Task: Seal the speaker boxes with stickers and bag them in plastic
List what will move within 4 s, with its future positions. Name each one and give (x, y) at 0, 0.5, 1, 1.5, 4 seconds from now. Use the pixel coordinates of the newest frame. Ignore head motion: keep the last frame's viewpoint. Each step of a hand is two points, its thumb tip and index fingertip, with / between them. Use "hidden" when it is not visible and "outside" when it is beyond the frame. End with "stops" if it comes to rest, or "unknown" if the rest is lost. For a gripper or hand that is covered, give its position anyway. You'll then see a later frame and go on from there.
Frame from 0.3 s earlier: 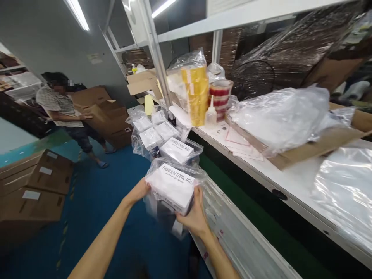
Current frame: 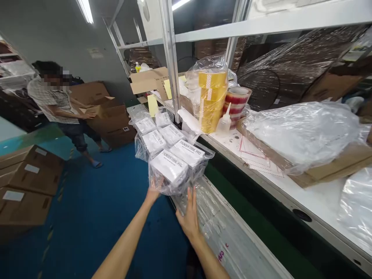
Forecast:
empty clear plastic bag: hidden (155, 211) outside hidden hidden
right hand: (178, 205)/(188, 186) (169, 261)/(175, 212) outside unknown

